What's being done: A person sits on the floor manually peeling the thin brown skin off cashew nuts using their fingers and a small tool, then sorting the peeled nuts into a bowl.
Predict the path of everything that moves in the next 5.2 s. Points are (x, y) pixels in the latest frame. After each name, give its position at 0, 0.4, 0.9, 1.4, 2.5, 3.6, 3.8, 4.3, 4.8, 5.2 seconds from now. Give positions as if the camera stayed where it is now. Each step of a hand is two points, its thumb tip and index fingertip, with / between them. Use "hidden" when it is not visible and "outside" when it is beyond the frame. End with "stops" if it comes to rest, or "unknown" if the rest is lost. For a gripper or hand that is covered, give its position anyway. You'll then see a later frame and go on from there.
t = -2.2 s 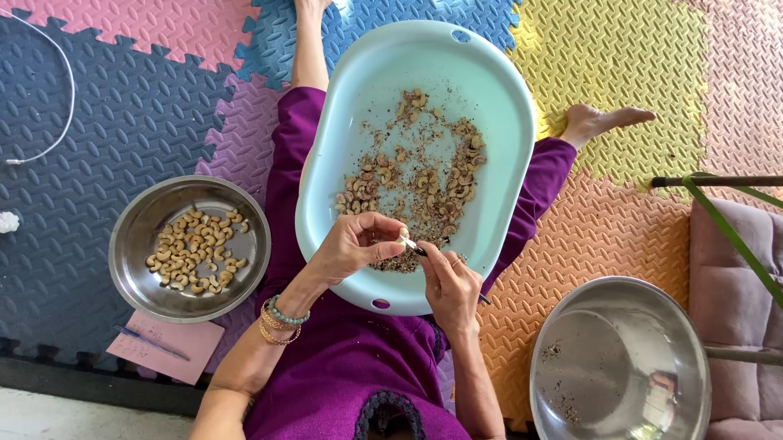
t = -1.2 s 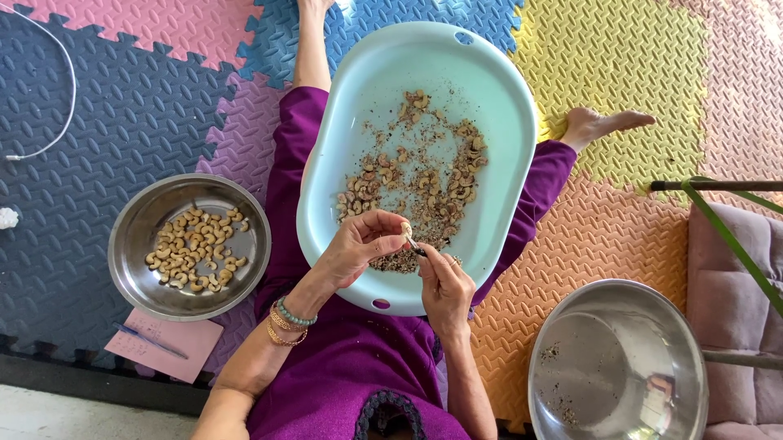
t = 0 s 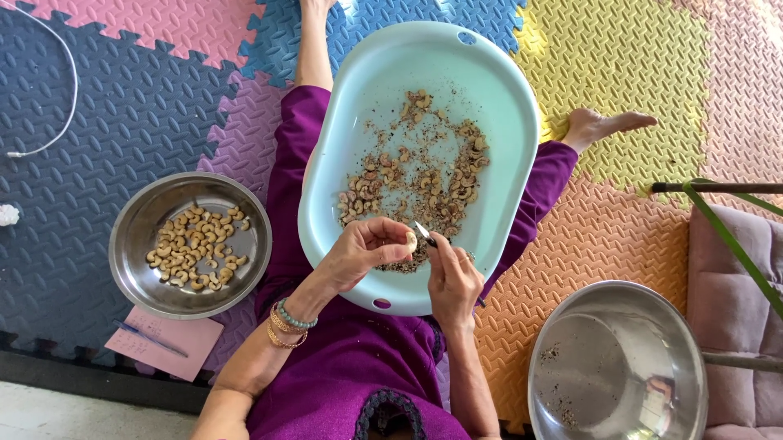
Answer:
small black-handled peeling knife: (431, 241) (423, 252) (428, 240) (426, 248) (417, 247) (471, 243) (473, 244) (474, 245) (469, 245) (437, 233)
cashew nut: (411, 240) (409, 230) (410, 238) (411, 229) (404, 231) (296, 226) hidden hidden hidden hidden
left hand: (409, 251)/(410, 233) (406, 240)/(407, 223) (403, 248)/(408, 233) (403, 244)/(406, 226) (397, 244)/(396, 223) (285, 227)/(288, 217) (242, 228)/(230, 208) (340, 174)/(340, 167) (384, 179)/(388, 174) (409, 204)/(415, 194)
right hand: (436, 249)/(432, 234) (425, 260)/(420, 247) (434, 250)/(430, 236) (428, 255)/(424, 245) (424, 253)/(421, 240) (473, 253)/(462, 242) (475, 253)/(464, 243) (477, 251)/(466, 241) (472, 253)/(462, 244) (440, 242)/(434, 233)

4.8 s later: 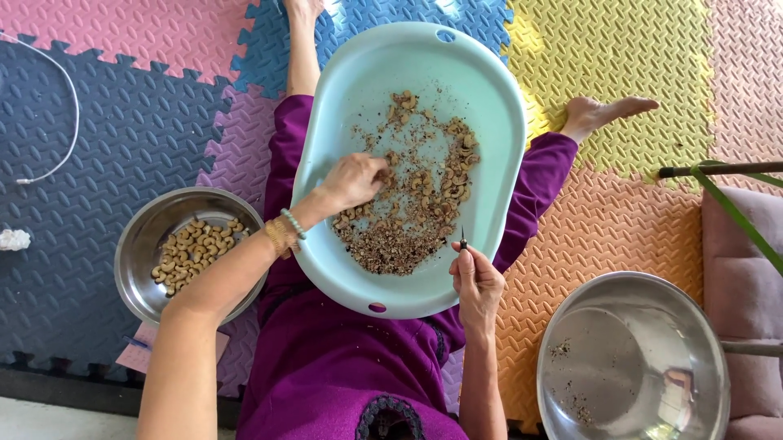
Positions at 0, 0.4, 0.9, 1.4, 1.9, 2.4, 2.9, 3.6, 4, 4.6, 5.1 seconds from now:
small black-handled peeling knife: (462, 244) (428, 234) (418, 247) (412, 251) (413, 253) (411, 248) (415, 244) (409, 245) (405, 237) (414, 241) (410, 245)
cashew nut: hidden (403, 203) (405, 225) (403, 231) (402, 233) (397, 230) (397, 226) (395, 229) (391, 223) (396, 224) (397, 225)
left hand: (378, 182)/(382, 177) (398, 207)/(405, 196) (397, 244)/(408, 223) (393, 248)/(405, 224) (393, 253)/(403, 229) (395, 248)/(399, 224) (393, 244)/(398, 220) (393, 246)/(396, 223) (391, 238)/(392, 217) stops
right hand: (466, 253)/(456, 244) (431, 244)/(425, 235) (423, 255)/(415, 246) (418, 260)/(411, 252) (415, 258)/(411, 252) (416, 252)/(411, 242) (418, 251)/(410, 245) (413, 250)/(408, 239) (412, 241)/(407, 231) (418, 248)/(410, 242) (415, 252)/(408, 246)

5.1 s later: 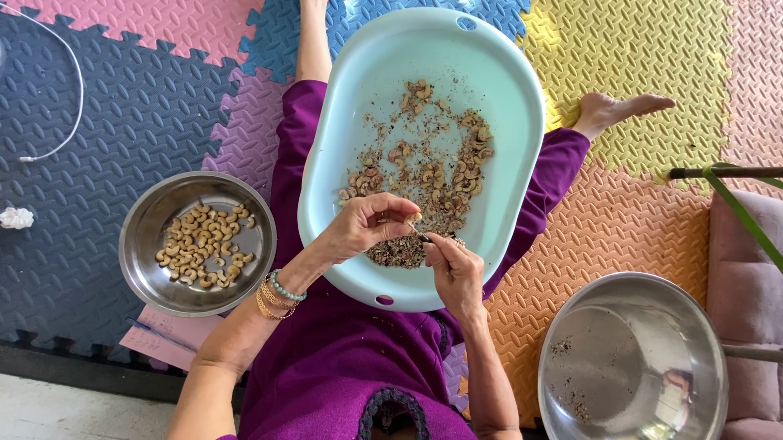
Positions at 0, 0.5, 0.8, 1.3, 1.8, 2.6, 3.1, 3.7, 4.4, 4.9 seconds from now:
right hand: (430, 245)/(422, 239) (425, 245)/(419, 238) (426, 242)/(421, 231) (428, 239)/(423, 229) (438, 243)/(431, 234) (426, 235)/(430, 226) (424, 250)/(417, 239) (421, 246)/(416, 237) (432, 237)/(420, 229) (414, 235)/(417, 225)

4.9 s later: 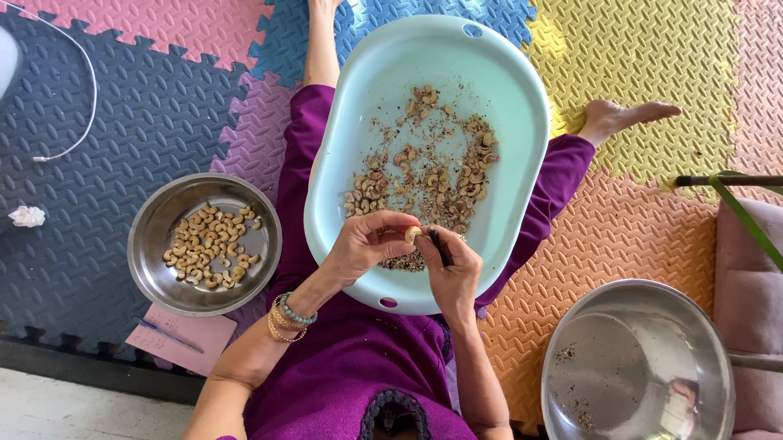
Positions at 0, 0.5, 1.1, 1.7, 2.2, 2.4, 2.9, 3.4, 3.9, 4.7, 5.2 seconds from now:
small black-handled peeling knife: (438, 243) (423, 242) (417, 246) (414, 240) (423, 233) (413, 243) (413, 244) (413, 239) (423, 232) (416, 241) (415, 238)
cashew nut: (412, 232) (406, 229) (405, 225) (402, 221) stops
left hand: (412, 251)/(414, 225) (404, 241)/(402, 218) (403, 240)/(401, 217) (404, 234)/(400, 213) (397, 229)/(395, 208) (401, 230)/(398, 208) (400, 232)/(396, 210) (401, 232)/(396, 211) (392, 221)/(397, 211) (399, 236)/(397, 210) (397, 236)/(398, 212)
right hand: (420, 240)/(423, 230) (426, 248)/(419, 233) (421, 252)/(414, 239) (417, 245)/(413, 234) (428, 240)/(421, 232) (414, 248)/(411, 240) (416, 249)/(411, 241) (416, 245)/(416, 234) (425, 237)/(419, 232) (417, 245)/(412, 240) (419, 242)/(417, 232)

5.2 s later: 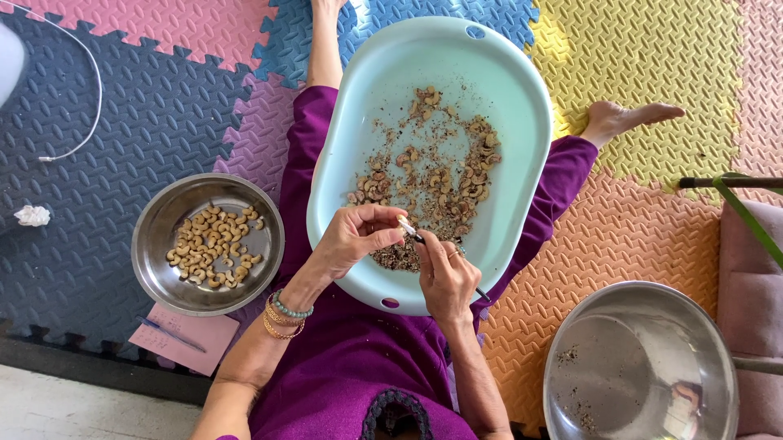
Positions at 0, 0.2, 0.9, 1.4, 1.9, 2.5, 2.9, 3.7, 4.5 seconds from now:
small black-handled peeling knife: (418, 238) (423, 240) (421, 243) (420, 245) (424, 242) (420, 243) (471, 261) (485, 246) (489, 243)
right hand: (423, 243)/(421, 233) (427, 245)/(421, 238) (426, 247)/(422, 238) (425, 249)/(421, 238) (429, 247)/(419, 241) (424, 249)/(420, 235) (454, 247)/(463, 257) (462, 239)/(496, 234) (461, 230)/(492, 234)

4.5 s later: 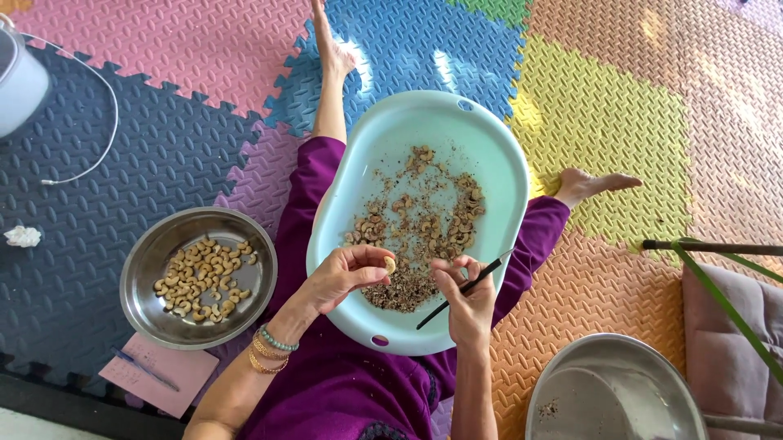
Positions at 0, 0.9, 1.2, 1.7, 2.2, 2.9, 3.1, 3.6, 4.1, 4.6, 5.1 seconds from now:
small black-handled peeling knife: (466, 287) (428, 279) (426, 282) (431, 281) (426, 286) (409, 293) (410, 293) (409, 290) (410, 294) (409, 293) (404, 289)
left hand: (384, 272)/(390, 256) (396, 268)/(400, 257) (394, 271)/(401, 257) (390, 278)/(402, 258) (387, 286)/(397, 263) (392, 289)/(400, 266) (394, 291)/(401, 266) (396, 286)/(396, 258) (398, 290)/(395, 260) (397, 289)/(391, 259) (393, 286)/(386, 255)
right hand: (442, 274)/(469, 279) (400, 277)/(404, 269) (401, 277)/(409, 262) (408, 278)/(413, 259) (408, 287)/(419, 261) (413, 303)/(411, 287) (414, 302)/(412, 286) (412, 297)/(411, 286) (414, 301)/(409, 291) (413, 299)/(410, 291) (407, 294)/(404, 288)

